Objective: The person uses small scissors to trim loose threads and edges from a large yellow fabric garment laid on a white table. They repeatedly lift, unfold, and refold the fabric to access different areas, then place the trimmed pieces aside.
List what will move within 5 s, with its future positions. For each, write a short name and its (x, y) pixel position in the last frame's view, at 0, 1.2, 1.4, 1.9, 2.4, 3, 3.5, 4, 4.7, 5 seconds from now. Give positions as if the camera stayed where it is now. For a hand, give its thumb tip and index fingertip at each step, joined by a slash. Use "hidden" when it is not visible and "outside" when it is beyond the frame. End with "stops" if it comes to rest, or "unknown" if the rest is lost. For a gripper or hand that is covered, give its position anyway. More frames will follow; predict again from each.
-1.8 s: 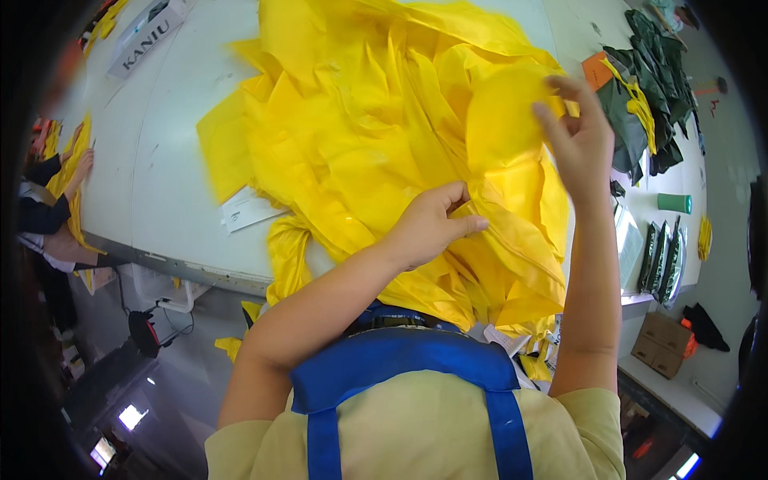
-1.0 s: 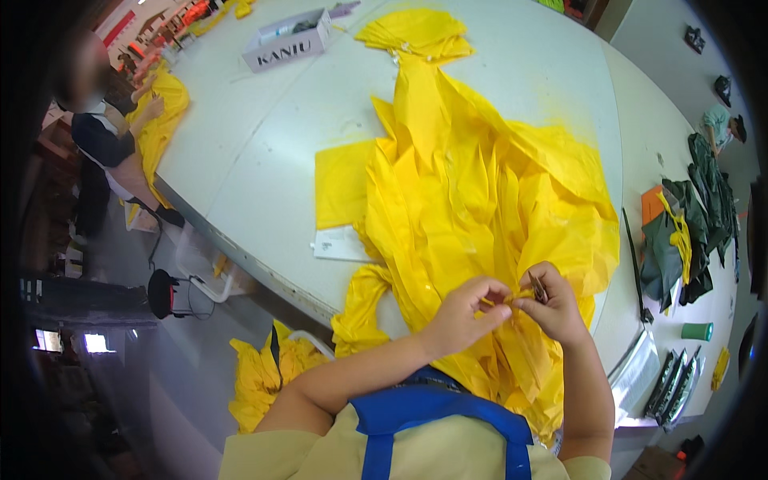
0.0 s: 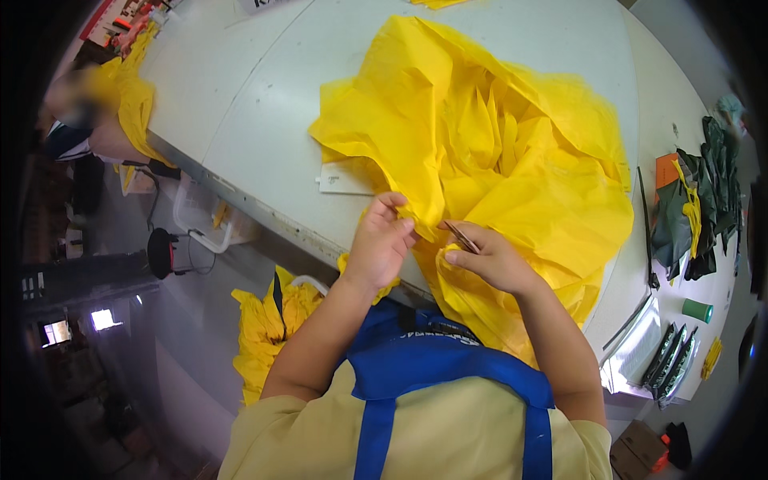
large yellow raincoat: (492, 174) (473, 177) (473, 176) (481, 183) (483, 183) (518, 212) (562, 229) (521, 179) (497, 188) (472, 212)
small metal thread scissors: (462, 238) (446, 250) (452, 252) (483, 254) (507, 252) (606, 296) (712, 254) (490, 178) (621, 253) (586, 305)
left hand: (404, 216)/(398, 196) (404, 225)/(396, 209) (417, 219)/(418, 212) (441, 221)/(442, 220) (467, 249)/(474, 246) (469, 227)/(449, 229) outside/(425, 8) (427, 113)/(427, 71) (329, 20)/(340, 12) (275, 99)/(274, 83)
right hand: (449, 258)/(460, 254) (430, 266)/(438, 264) (436, 269)/(440, 266) (467, 264)/(468, 265) (494, 253)/(508, 262) (584, 298)/(598, 288) (716, 264)/(713, 260) (482, 185)/(484, 190) (604, 253)/(603, 261) (583, 308)/(582, 313)

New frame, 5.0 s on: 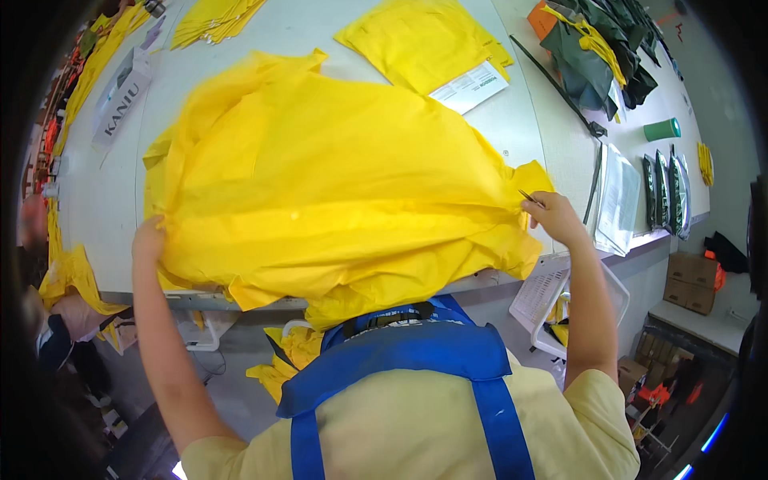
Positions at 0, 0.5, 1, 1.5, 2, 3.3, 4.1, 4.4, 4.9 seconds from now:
large yellow raincoat: (342, 192) (342, 191) (356, 190) (347, 184) (342, 188) (262, 220) (252, 214) (240, 213) (223, 216)
small metal thread scissors: (530, 199) (510, 200) (499, 192) (531, 190) (397, 205) (259, 294) (244, 315) (245, 272) (253, 250)
left hand: (154, 209)/(147, 197) (399, 222)/(397, 208) (407, 209)/(398, 209) (374, 216)/(366, 205) (296, 237)/(293, 233) (245, 305)/(231, 289) (241, 235)/(233, 219) (225, 244)/(225, 238) (217, 262)/(208, 253)
right hand: (527, 204)/(532, 209) (500, 212)/(505, 214) (495, 201)/(503, 201) (528, 190)/(533, 188) (394, 213)/(397, 208) (269, 290)/(249, 286) (252, 306)/(242, 302) (251, 268)/(229, 263) (241, 256)/(234, 249)

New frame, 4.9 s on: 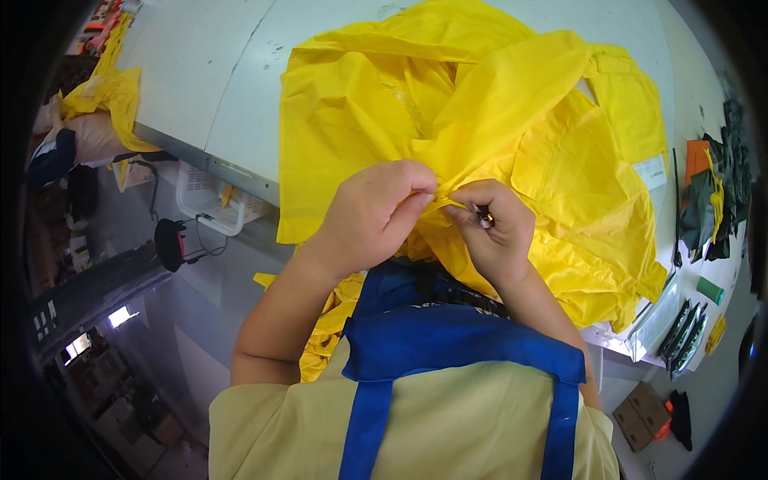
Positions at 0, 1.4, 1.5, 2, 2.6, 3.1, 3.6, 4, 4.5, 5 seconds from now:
large yellow raincoat: (474, 156) (437, 155) (459, 155) (491, 166) (506, 169) (509, 169) (516, 173) (516, 172) (512, 172) (495, 169)
small metal thread scissors: (482, 216) (510, 207) (541, 195) (568, 187) (566, 191) (571, 202) (538, 211) (542, 215) (532, 205) (554, 224)
left hand: (428, 202)/(429, 186) (378, 179)/(382, 172) (349, 165)/(358, 154) (498, 176)/(508, 164) (539, 185)/(533, 171) (526, 201)/(525, 196) (517, 187)/(547, 184) (518, 194)/(543, 178) (514, 193)/(528, 170) (395, 168)/(393, 142)
right hand: (449, 209)/(456, 199) (485, 205)/(496, 183) (512, 200)/(529, 180) (555, 184)/(554, 187) (550, 188)/(550, 199) (563, 201)/(559, 201) (536, 221)/(547, 215) (536, 221)/(546, 218) (530, 213)/(540, 208) (547, 231)/(557, 225)

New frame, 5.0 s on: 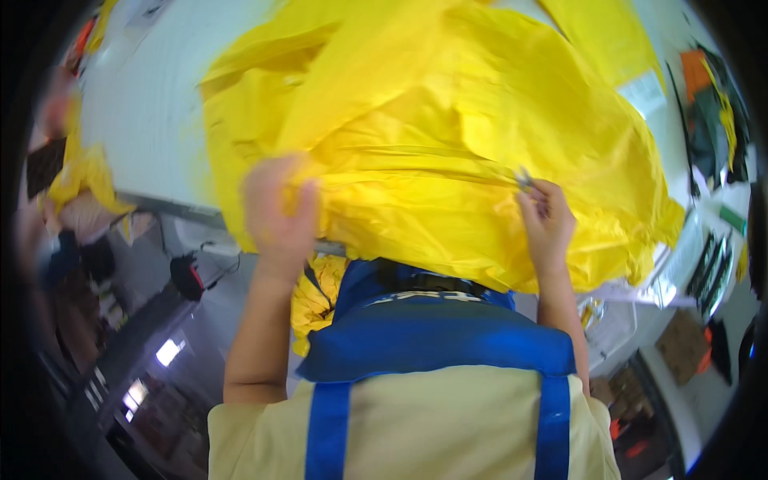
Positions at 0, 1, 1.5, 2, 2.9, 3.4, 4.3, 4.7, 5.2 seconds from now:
large yellow raincoat: (426, 144) (254, 224) (246, 224) (283, 195) (430, 190) (455, 81) (455, 53) outside outside
small metal thread scissors: (528, 185) (271, 274) (239, 279) (353, 213) (538, 245) (579, 253) (728, 243) hidden hidden
left hand: (305, 184)/(288, 161) (239, 289)/(222, 252) (263, 305)/(243, 268) (232, 291)/(182, 246) (134, 164)/(132, 146) (201, 97)/(212, 87) (139, 30)/(159, 13) unknown
right hand: (521, 195)/(533, 185) (281, 291)/(266, 264) (256, 289)/(237, 274) (357, 233)/(350, 201) (708, 272)/(720, 263) (610, 246)/(599, 235) (742, 248)/(743, 231) unknown

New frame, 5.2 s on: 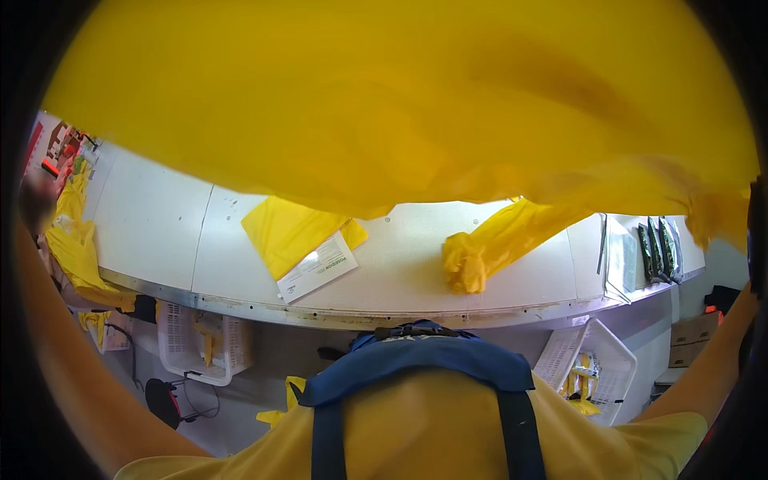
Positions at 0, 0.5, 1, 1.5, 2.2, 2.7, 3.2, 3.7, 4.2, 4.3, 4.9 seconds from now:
large yellow raincoat: (411, 134) (412, 140) (402, 169) (405, 199) (419, 136) (419, 200) (443, 202) (437, 224) (452, 225) (438, 232) (498, 224)
small metal thread scissors: (615, 151) (572, 129) (531, 113) hidden hidden (530, 222) (550, 219) (563, 217) (565, 262) (581, 270) (564, 258)

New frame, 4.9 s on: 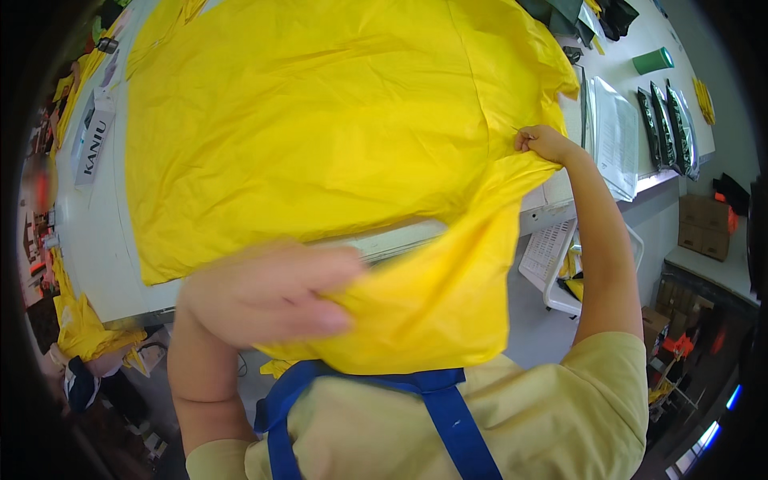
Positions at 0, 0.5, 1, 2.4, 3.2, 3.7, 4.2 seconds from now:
large yellow raincoat: (354, 138) (361, 134) (347, 123) (207, 189) (206, 174) (253, 154) (252, 160)
small metal thread scissors: (523, 136) (565, 94) (560, 95) (274, 128) (321, 147) (390, 174) (462, 123)
left hand: (341, 326)/(351, 302) (249, 293)/(255, 285) (344, 204)/(340, 201) (254, 245)/(244, 231) (283, 277)/(275, 261) (214, 250)/(202, 225) (199, 255)/(202, 254)
right hand: (528, 142)/(519, 146) (560, 98)/(558, 91) (555, 95)/(556, 94) (266, 145)/(271, 154) (307, 183)/(306, 156) (386, 175)/(382, 150) (452, 123)/(462, 100)

